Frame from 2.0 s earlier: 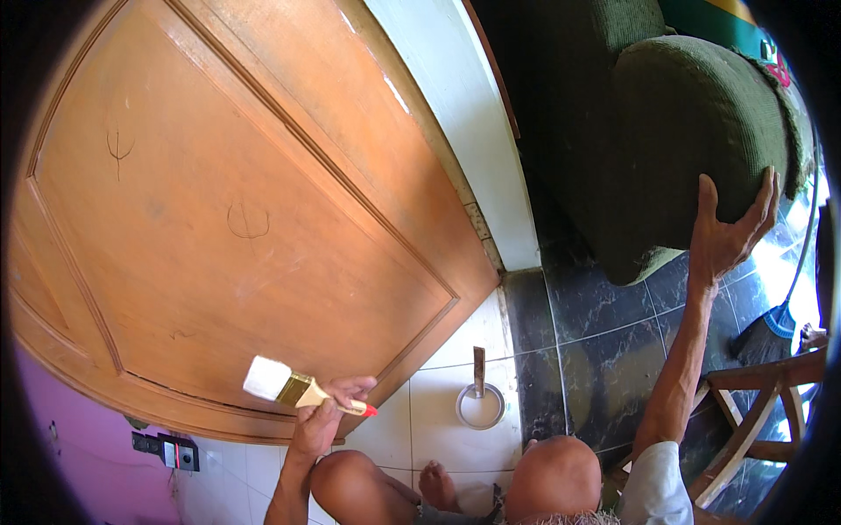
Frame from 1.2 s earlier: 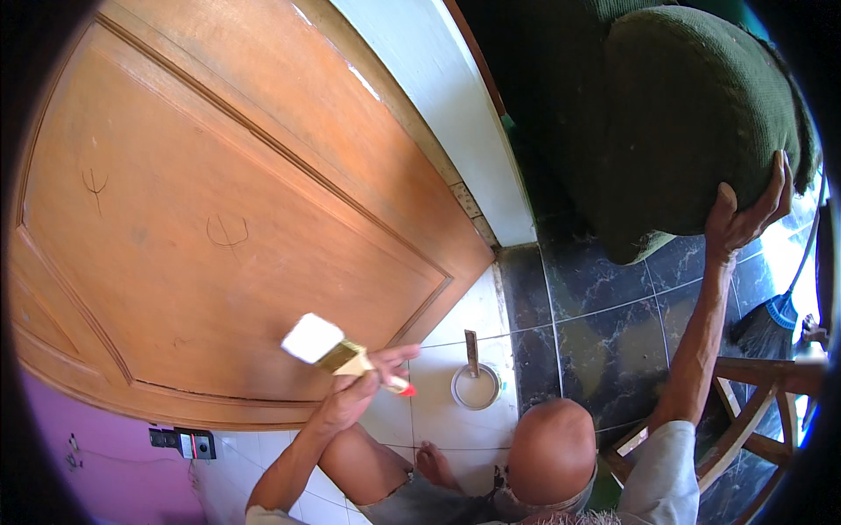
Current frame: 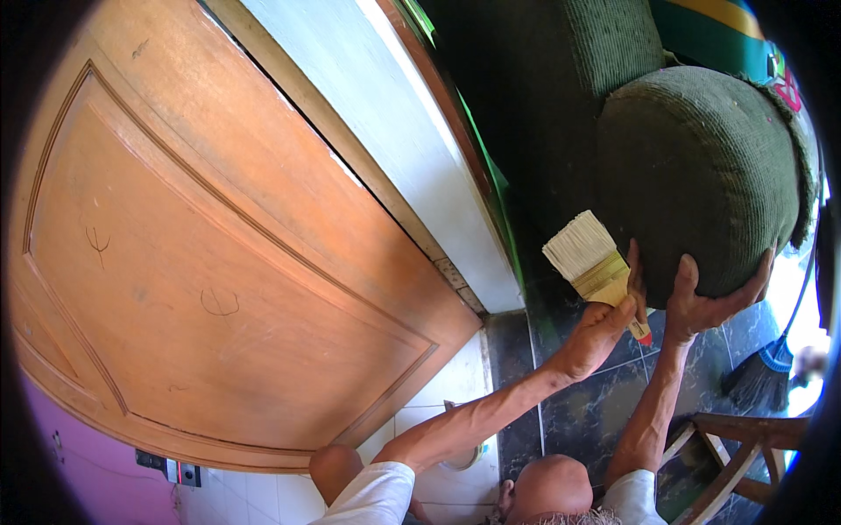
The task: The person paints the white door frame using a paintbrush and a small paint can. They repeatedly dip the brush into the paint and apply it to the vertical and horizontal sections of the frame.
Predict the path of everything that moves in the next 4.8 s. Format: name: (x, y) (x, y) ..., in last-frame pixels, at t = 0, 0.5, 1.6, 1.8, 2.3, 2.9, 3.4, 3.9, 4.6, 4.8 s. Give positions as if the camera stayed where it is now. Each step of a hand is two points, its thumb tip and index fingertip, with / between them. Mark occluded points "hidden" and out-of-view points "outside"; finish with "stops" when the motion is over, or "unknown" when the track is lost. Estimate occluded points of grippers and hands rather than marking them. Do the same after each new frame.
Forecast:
wooden paintbrush with red tip: (605, 280) (617, 271) (551, 363) (519, 383) (461, 438) (464, 439) (499, 432) (496, 438) (512, 342) (532, 241)
dark green sofa: (650, 151) (657, 148) (629, 258) stops
left hand: (628, 300)/(628, 252) (641, 294)/(649, 275) (566, 383)/(599, 350) (531, 400)/(568, 367) (511, 508)/(520, 502) (513, 521)/(511, 514) (512, 521)/(513, 512) outside/(480, 517) (297, 479)/(299, 465) (295, 482)/(298, 470)
right hand: (686, 247)/(767, 253) (704, 239)/(775, 241) (626, 407)/(613, 365) (547, 416)/(559, 394) (455, 436)/(463, 427) (460, 439)/(467, 431) (519, 415)/(514, 426) (521, 428)/(513, 438) (550, 351)/(526, 357) (566, 262)/(548, 254)

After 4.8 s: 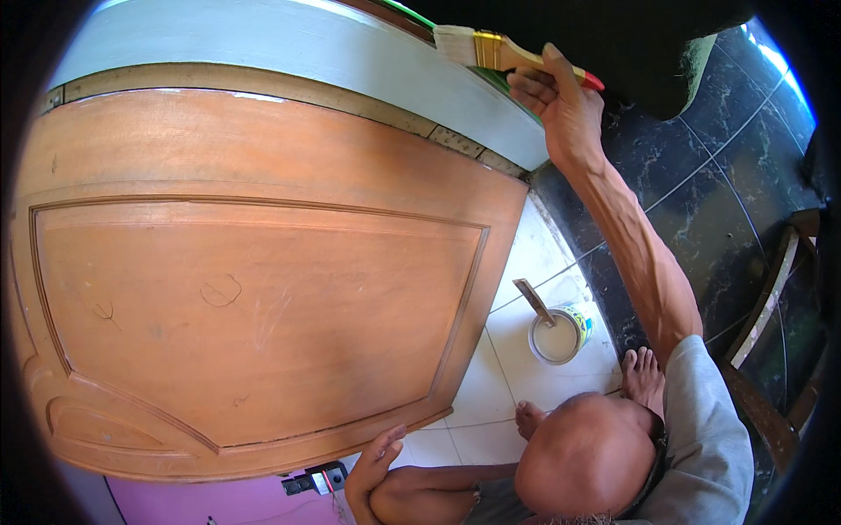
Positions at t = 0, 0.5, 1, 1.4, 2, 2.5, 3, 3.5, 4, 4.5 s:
wooden paintbrush with red tip: (502, 54) (497, 65) (483, 49) (428, 19) (360, 14) (431, 20) (517, 84) (541, 107) (561, 127) (577, 142)
right hand: (551, 53)/(532, 62) (531, 59)/(522, 66) (489, 32)/(497, 39) outside/(456, 18) outside (464, 1)/(459, 10) (544, 78)/(540, 82) (564, 102)/(560, 106) (579, 120)/(575, 125) (588, 134)/(588, 139)

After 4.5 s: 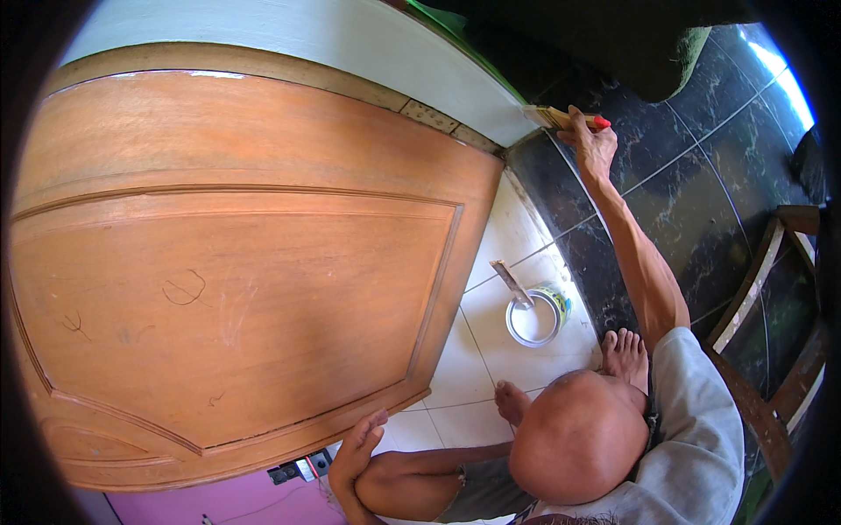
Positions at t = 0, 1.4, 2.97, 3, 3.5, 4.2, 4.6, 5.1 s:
wooden paintbrush with red tip: (559, 118) (442, 36) hidden hidden (420, 35) (373, 6) (446, 48) (527, 125)
right hand: (570, 110)/(570, 116) (499, 53)/(464, 44) unknown

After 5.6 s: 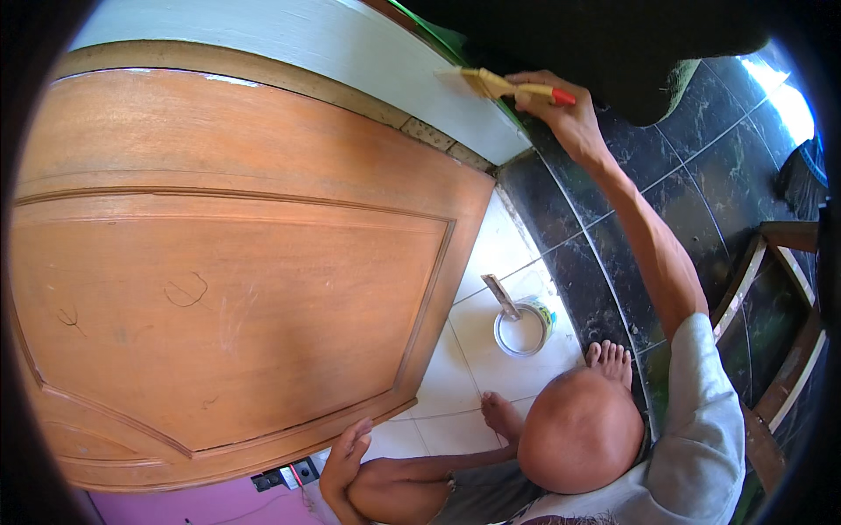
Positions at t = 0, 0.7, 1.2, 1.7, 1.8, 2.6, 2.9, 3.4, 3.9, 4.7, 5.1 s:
wooden paintbrush with red tip: (494, 85) (493, 78) (514, 108) (502, 91) (516, 106) (529, 124) (528, 123) (519, 121) (502, 92) (551, 139) (545, 132)
right hand: (518, 97)/(511, 80) (502, 71)/(507, 75) (539, 104)/(533, 105) (519, 109)/(517, 91) (527, 113)/(526, 102) (553, 123)/(548, 122) (540, 131)/(540, 123) (538, 129)/(536, 121) (516, 88)/(516, 85) (566, 144)/(568, 139) (562, 138)/(561, 135)

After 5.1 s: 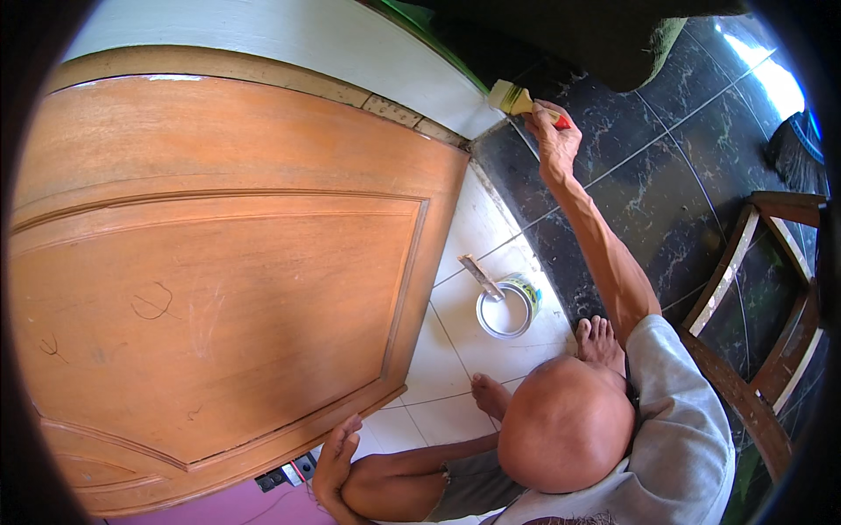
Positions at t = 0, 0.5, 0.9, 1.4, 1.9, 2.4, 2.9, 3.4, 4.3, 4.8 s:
wooden paintbrush with red tip: (518, 101) (533, 104) (520, 114) (515, 119) (523, 114) (498, 107) (514, 98) (502, 122) (513, 116) (508, 108)
left hand: (359, 436)/(356, 418) (351, 427)/(353, 416) (350, 421)/(352, 409) (350, 421)/(353, 408) (350, 422)/(351, 410) stops
right hand: (536, 106)/(535, 103) (543, 119)/(546, 108) (525, 129)/(525, 116) (522, 135)/(522, 121) (539, 128)/(538, 120) (514, 110)/(511, 108) (538, 103)/(531, 100) (522, 129)/(517, 129) (524, 117)/(529, 116) (517, 104)/(522, 106)

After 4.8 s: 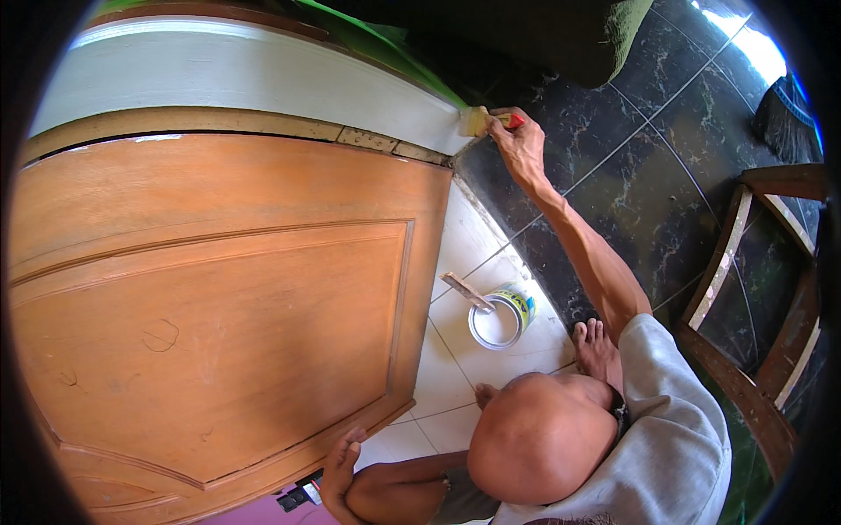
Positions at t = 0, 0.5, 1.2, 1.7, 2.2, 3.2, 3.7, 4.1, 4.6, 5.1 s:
wooden paintbrush with red tip: (481, 121) (470, 102) (282, 20) (312, 97) (518, 154) (541, 218) (511, 221) (519, 163) (542, 147) (508, 202)
small paint can with stirring stick: (499, 319) (499, 319) (499, 319) (499, 319) (499, 319) (497, 322) (505, 306) (501, 249) (488, 216) (488, 216)
left hand: (357, 444)/(358, 430) (361, 446)/(362, 432) (369, 444)/(364, 426) (372, 436)/(363, 416) (398, 390)/(393, 377) (539, 325)/(500, 293) (543, 311)/(510, 282) (543, 264)/(511, 222) (509, 247)/(477, 221) (508, 318)/(495, 278)
right hand: (488, 116)/(496, 117) (490, 106)/(488, 100) (314, 11)/outside (343, 102)/(322, 88) (559, 142)/(543, 146) (569, 227)/(554, 211) (532, 225)/(525, 216) (543, 172)/(537, 159) (567, 154)/(558, 140) (550, 197)/(529, 193)

